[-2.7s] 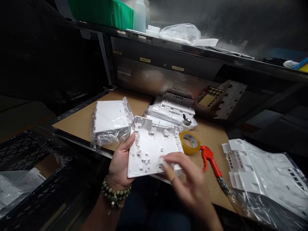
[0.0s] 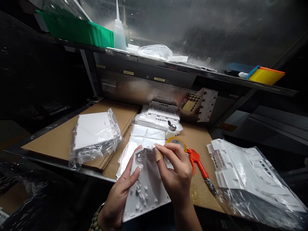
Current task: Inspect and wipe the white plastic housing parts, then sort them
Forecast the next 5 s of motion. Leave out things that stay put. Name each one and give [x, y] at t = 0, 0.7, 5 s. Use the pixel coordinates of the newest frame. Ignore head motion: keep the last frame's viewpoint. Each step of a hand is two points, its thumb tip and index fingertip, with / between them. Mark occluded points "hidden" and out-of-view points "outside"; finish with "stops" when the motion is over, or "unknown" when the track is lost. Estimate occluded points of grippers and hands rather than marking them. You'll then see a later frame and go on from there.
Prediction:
white plastic housing panel: [146, 183] [165, 155] hidden
small white wipe: [154, 148] [175, 143] hidden
left hand: [141, 166]/[138, 147] [167, 163]/[162, 142] unknown
right hand: [156, 152]/[152, 145] [181, 153]/[182, 148] [192, 176]/[183, 170]

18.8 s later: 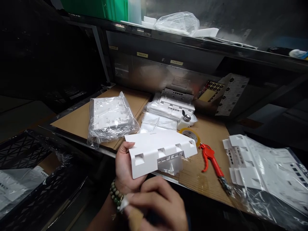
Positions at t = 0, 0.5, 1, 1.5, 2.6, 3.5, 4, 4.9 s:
white plastic housing panel: hidden [162, 143] [161, 157] [166, 155] [157, 140] [157, 139] [162, 144] [159, 148]
small white wipe: [124, 204] [183, 217] [210, 161] [230, 165] [195, 118] [159, 141] [157, 156] [182, 141]
right hand: [135, 194]/[133, 193] [181, 214]/[169, 207] [214, 160]/[205, 155] [234, 165]/[227, 161] [197, 118]/[195, 118] [165, 143]/[163, 139] [162, 160]/[159, 155] [184, 145]/[180, 144]

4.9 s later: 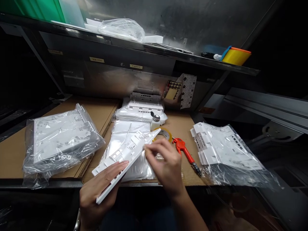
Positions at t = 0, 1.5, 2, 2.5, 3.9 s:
white plastic housing panel: [126, 160] [128, 156] [130, 160] [126, 158] [127, 153]
small white wipe: [145, 148] [115, 169] [166, 138] [105, 194] [130, 186]
left hand: [120, 177]/[126, 168] [120, 173]/[123, 164] [124, 174]/[130, 165] [129, 176]/[133, 162] [101, 147]/[126, 149]
right hand: [147, 151]/[142, 151] [121, 170]/[116, 171] [167, 139]/[165, 136] [118, 195]/[111, 196] [135, 188]/[130, 185]

